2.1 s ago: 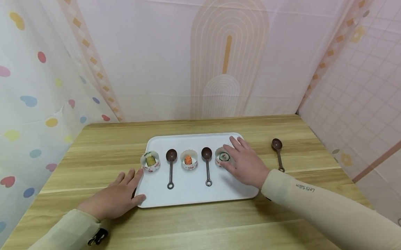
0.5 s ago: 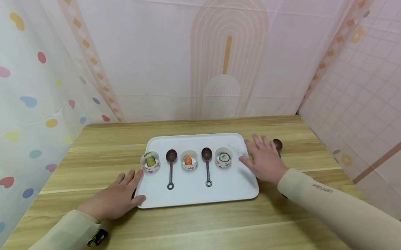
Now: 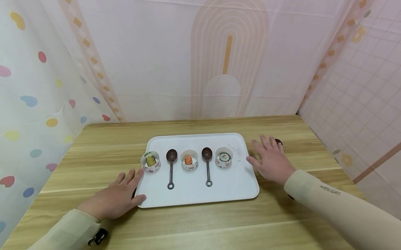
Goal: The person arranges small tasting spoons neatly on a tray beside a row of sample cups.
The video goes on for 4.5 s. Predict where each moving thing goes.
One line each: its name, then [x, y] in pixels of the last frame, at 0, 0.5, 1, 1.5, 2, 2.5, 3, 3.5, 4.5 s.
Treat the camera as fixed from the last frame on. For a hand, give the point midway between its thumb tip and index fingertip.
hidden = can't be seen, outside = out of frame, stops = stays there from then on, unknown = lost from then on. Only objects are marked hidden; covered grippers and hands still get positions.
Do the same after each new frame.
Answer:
right hand: [240, 148] [250, 149] [259, 154] [265, 159] [270, 162] [272, 170] stops

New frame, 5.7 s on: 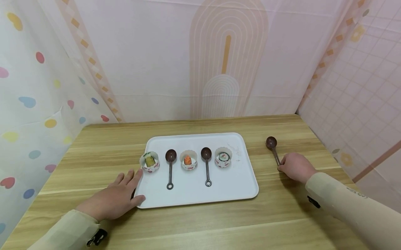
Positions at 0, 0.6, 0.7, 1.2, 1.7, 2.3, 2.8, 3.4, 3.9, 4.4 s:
dark brown plastic spoon: [274, 151] [274, 149] [274, 149] [263, 149] [253, 154] [245, 157] [241, 159] stops
right hand: [270, 168] [270, 169] [270, 169] [258, 170] [249, 174] [241, 176] [237, 178] stops

